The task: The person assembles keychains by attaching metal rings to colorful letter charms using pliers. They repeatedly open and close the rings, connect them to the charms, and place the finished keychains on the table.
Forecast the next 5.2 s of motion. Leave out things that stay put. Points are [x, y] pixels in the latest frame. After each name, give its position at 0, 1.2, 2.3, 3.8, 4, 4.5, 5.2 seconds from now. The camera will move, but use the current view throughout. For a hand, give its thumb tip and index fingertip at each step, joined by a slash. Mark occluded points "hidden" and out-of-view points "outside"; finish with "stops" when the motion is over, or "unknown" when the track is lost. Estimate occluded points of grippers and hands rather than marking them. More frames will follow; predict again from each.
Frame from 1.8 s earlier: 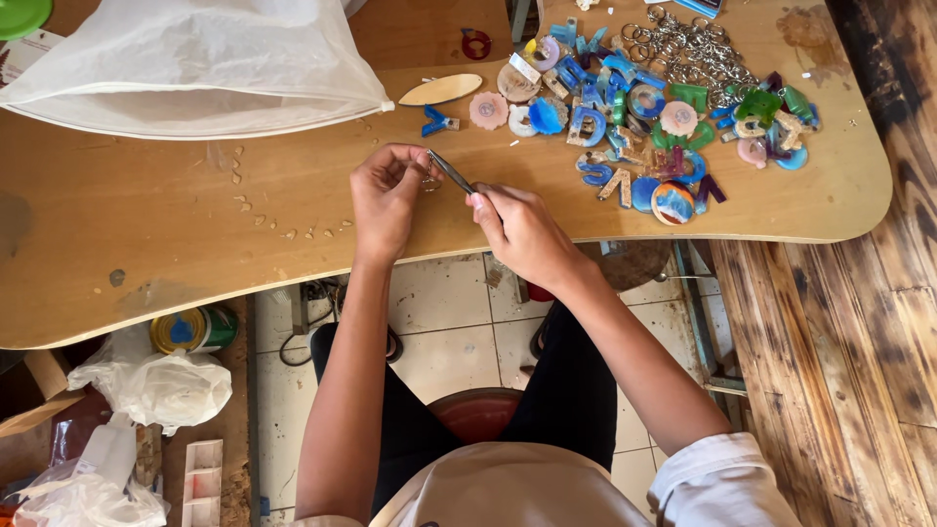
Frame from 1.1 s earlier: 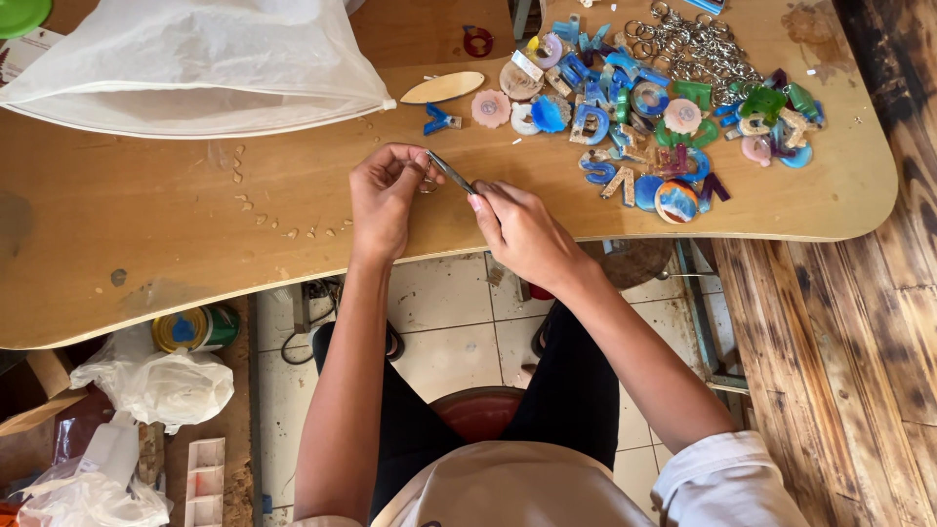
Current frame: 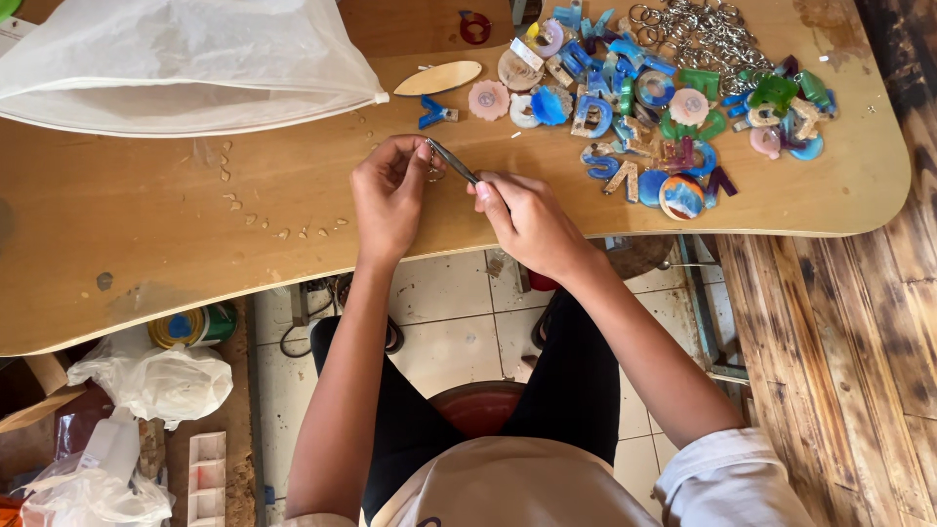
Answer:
black and yellow pliers: [468, 176] [467, 179] [505, 159] [505, 159] [505, 159] [505, 159] [512, 170]
tan resin letter charm: [624, 179] [624, 179] [624, 179] [468, 158] [468, 155] [465, 157] [451, 168]
left hand: [425, 147]/[438, 150] [422, 150]/[431, 149] [416, 147]/[426, 149] [438, 158]/[443, 160] [439, 160]/[445, 161] [439, 163]/[445, 164] [429, 152]/[438, 156]
right hand: [480, 181]/[477, 204] [477, 196]/[464, 175] [634, 161]/[634, 153] [487, 169]/[488, 154] [486, 166]/[488, 152] [483, 169]/[483, 154] [474, 171]/[472, 148]

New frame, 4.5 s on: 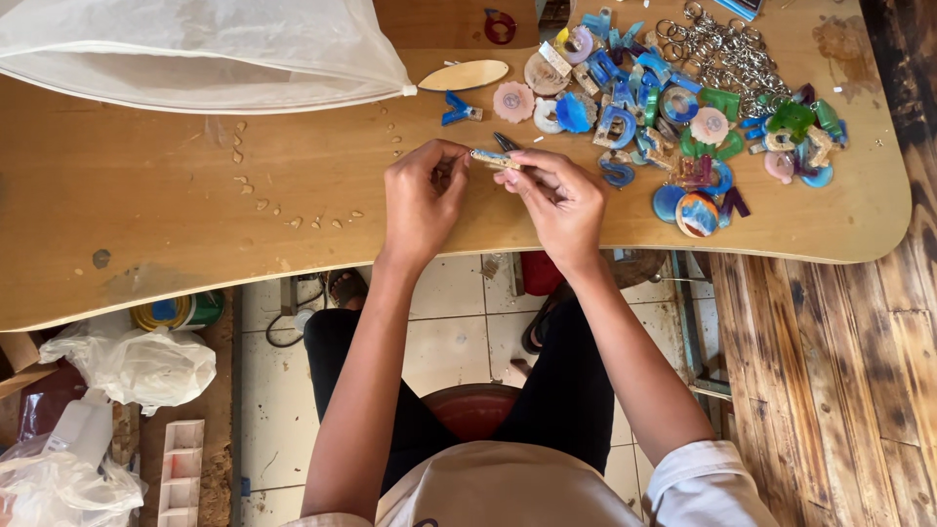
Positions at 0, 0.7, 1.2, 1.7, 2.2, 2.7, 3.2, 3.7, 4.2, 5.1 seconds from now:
black and yellow pliers: [521, 158] [530, 174] [540, 168] [537, 162] [511, 178] [519, 178] [524, 176] [535, 179] stops
tan resin letter charm: [493, 158] [476, 167] [472, 164] [474, 161] [471, 164] [474, 167] [474, 171] [479, 177] [486, 183] [491, 183]
right hand: [509, 171]/[511, 156] [502, 173]/[503, 149] [548, 206]/[571, 207] [584, 157]/[565, 186] [568, 170]/[561, 196] [573, 161]/[573, 193] [579, 159]/[580, 188] [588, 148]/[573, 172] [589, 147]/[593, 183] [582, 158]/[542, 189]

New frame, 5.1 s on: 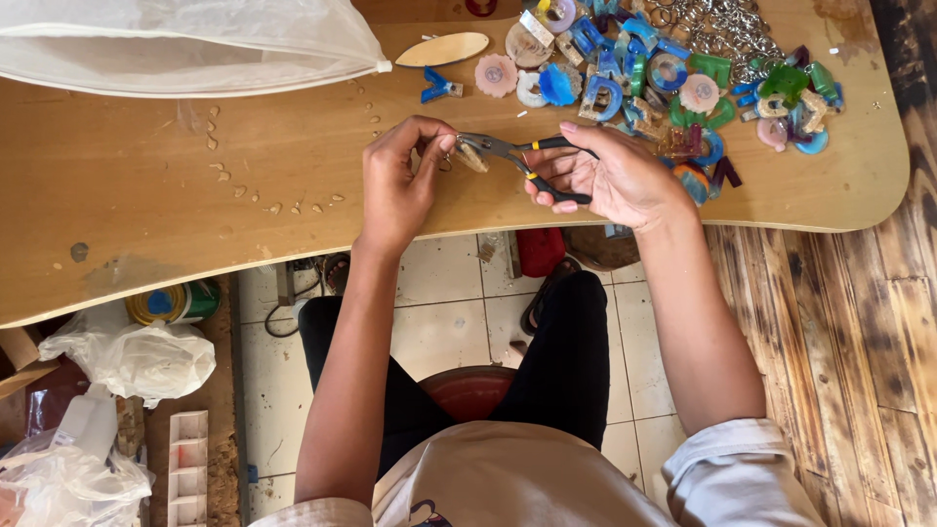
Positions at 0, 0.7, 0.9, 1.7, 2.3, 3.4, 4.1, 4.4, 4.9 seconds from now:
black and yellow pliers: [527, 158] [525, 165] [533, 167] [535, 153] [517, 175] [518, 179] [531, 171] [537, 163] [530, 168]
left hand: [451, 133]/[454, 140] [451, 136]/[454, 141] [457, 138]/[460, 146] [450, 134]/[455, 140] [449, 134]/[454, 142] [449, 134]/[453, 143] [462, 144]/[468, 149] stops
right hand: [567, 129]/[527, 164] [568, 137]/[523, 168] [580, 146]/[536, 165] [584, 143]/[542, 150] [568, 151]/[528, 168] [553, 162]/[507, 180] [562, 151]/[527, 179] [565, 140]/[532, 171] [576, 136]/[528, 148]

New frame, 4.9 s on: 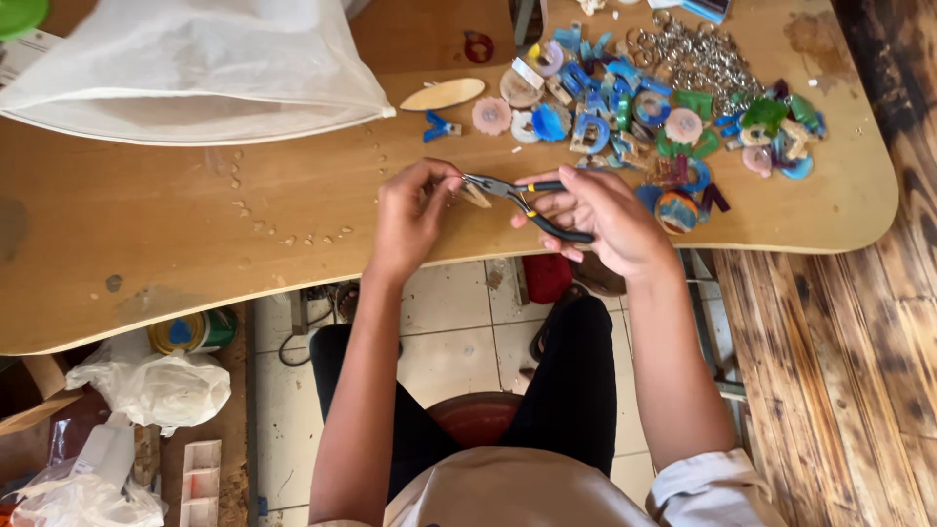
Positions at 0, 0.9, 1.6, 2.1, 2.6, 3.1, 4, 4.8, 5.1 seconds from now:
black and yellow pliers: [526, 198] [500, 164] stops
tan resin letter charm: [476, 195] [466, 182] [472, 198] [791, 114] [812, 114] [794, 113] stops
metal key ring with chain: [458, 181] [443, 176] [459, 189] [778, 139] [802, 140] hidden hidden hidden hidden
left hand: [458, 179]/[460, 180] [440, 166]/[445, 167] [452, 177]/[457, 174] [443, 173]/[453, 168] [452, 172]/[460, 175] [455, 173]/[436, 198] [445, 124]/[471, 137] [447, 130]/[454, 123] [460, 143]/[469, 143]
right hand: [562, 169]/[522, 180] [497, 189]/[496, 159] [473, 199]/[470, 181] [782, 113]/[786, 116] [810, 106]/[802, 129] [686, 79]/[696, 83] [453, 144]/[448, 134] [471, 166]/[464, 161] [486, 154]/[483, 137]

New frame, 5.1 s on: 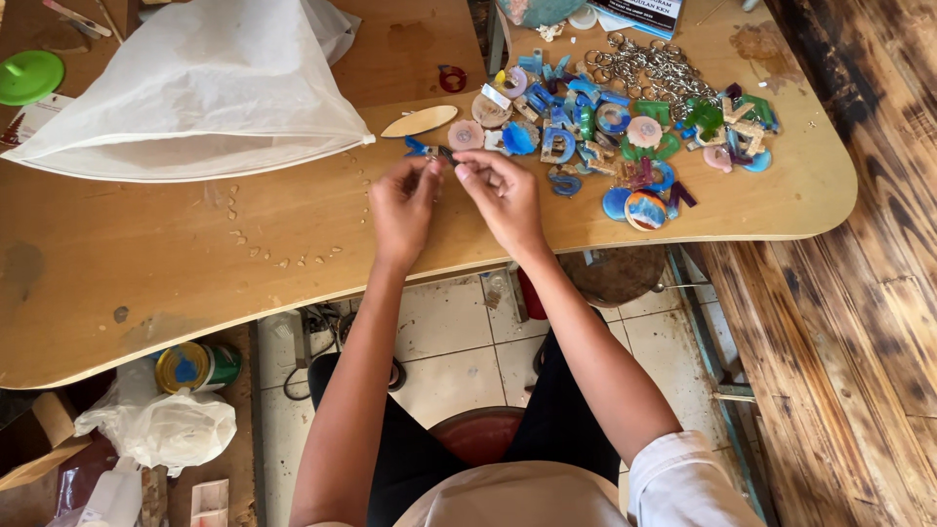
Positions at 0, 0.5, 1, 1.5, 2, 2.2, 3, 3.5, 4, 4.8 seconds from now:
metal key ring with chain: [444, 160] [450, 194] [456, 191] [459, 185] [449, 164] [447, 165] [455, 171] [446, 163] [439, 182] [408, 179]
left hand: [436, 163]/[444, 162] [463, 184]/[467, 185] [456, 180]/[466, 177] [458, 182]/[465, 172] [449, 166]/[454, 162] [444, 164]/[451, 165] [452, 171]/[456, 170] [445, 164]/[450, 155] [432, 162]/[436, 162] [401, 167]/[408, 167]
right hand: [458, 170]/[454, 155] [469, 181]/[462, 175] [467, 185]/[462, 173] [475, 167]/[472, 161] [460, 164]/[458, 158] [455, 166]/[455, 159] [465, 171]/[461, 161] [454, 161]/[453, 156] [469, 189]/[479, 165] [497, 168]/[497, 192]

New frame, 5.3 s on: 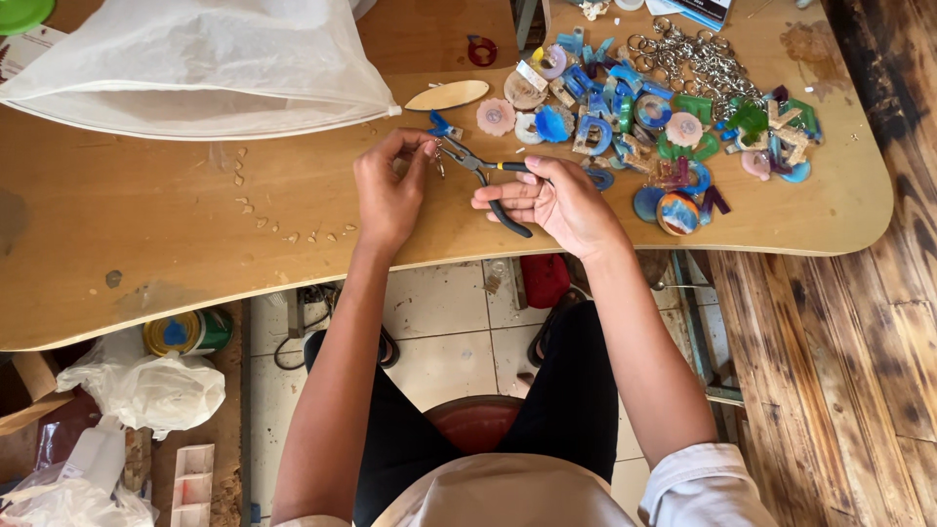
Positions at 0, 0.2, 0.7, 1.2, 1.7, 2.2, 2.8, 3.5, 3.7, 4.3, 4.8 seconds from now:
black and yellow pliers: [488, 171] [490, 170] [489, 173] [491, 180] [485, 182] [482, 186] [482, 186] [516, 176] [508, 165] [497, 161] [497, 161]
right hand: [529, 157]/[530, 183] [532, 156]/[532, 182] [525, 152]/[526, 179] [523, 167]/[481, 180] [513, 174]/[479, 171] [507, 185]/[475, 173] [505, 187]/[472, 175] [544, 167]/[510, 173] [497, 182]/[502, 146] [614, 184]/[618, 169] [621, 196]/[588, 170]

